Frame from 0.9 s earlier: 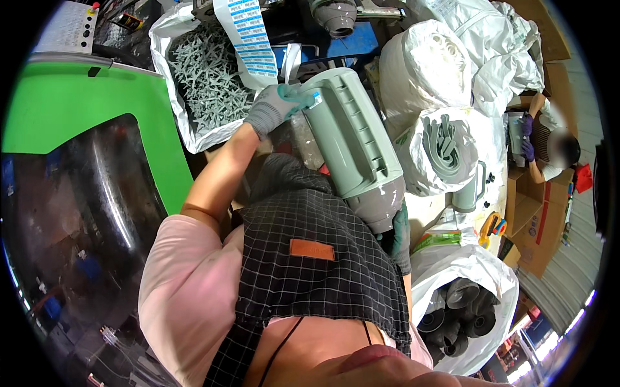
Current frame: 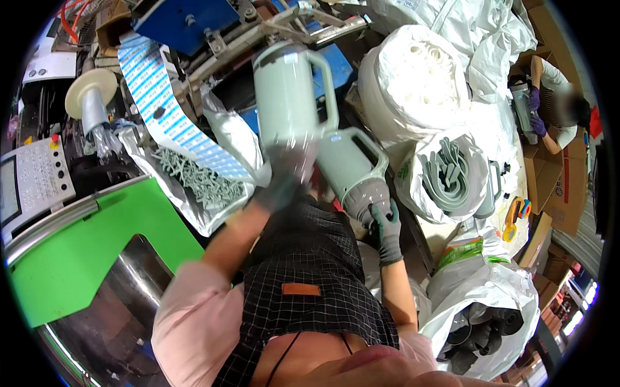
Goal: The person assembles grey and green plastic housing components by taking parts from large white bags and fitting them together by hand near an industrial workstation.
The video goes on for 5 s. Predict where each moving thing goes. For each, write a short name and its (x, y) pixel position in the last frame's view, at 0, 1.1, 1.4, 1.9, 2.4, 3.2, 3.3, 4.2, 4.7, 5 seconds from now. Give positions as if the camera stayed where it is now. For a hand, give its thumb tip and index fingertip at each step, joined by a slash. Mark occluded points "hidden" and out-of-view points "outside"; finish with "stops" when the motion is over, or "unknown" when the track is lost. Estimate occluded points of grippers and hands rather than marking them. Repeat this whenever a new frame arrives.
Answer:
green flask housing with grey top: (353, 174) (277, 119) stops
green flask housing with grey top: (288, 104) (360, 197) (457, 245) (499, 282) (486, 345) outside (378, 339) (407, 357) (411, 272) (408, 262)
green curved carry handle: hidden hidden hidden hidden (473, 295) (480, 309) (472, 293) (476, 344) (436, 308) (437, 286)
grey round base cap: hidden hidden hidden hidden hidden hidden hidden hidden (370, 318) (393, 331)
left hand: (296, 172)/(308, 167) (309, 188)/(311, 166) (434, 184)/(435, 176) (477, 171)/(484, 166) (458, 284)/(470, 269) (414, 300)/(431, 295) (399, 289)/(412, 292) (377, 370)/(430, 371) (478, 338)/(511, 290) (460, 306)/(493, 234)
right hand: (374, 209)/(390, 200) (309, 209)/(338, 164) (405, 241)/(437, 217) (446, 275)/(481, 265) (449, 326)/(491, 304) (373, 384)/(426, 378) (407, 379)/(444, 372) (441, 341)/(445, 328) (367, 320)/(377, 316) (403, 337)/(407, 331)

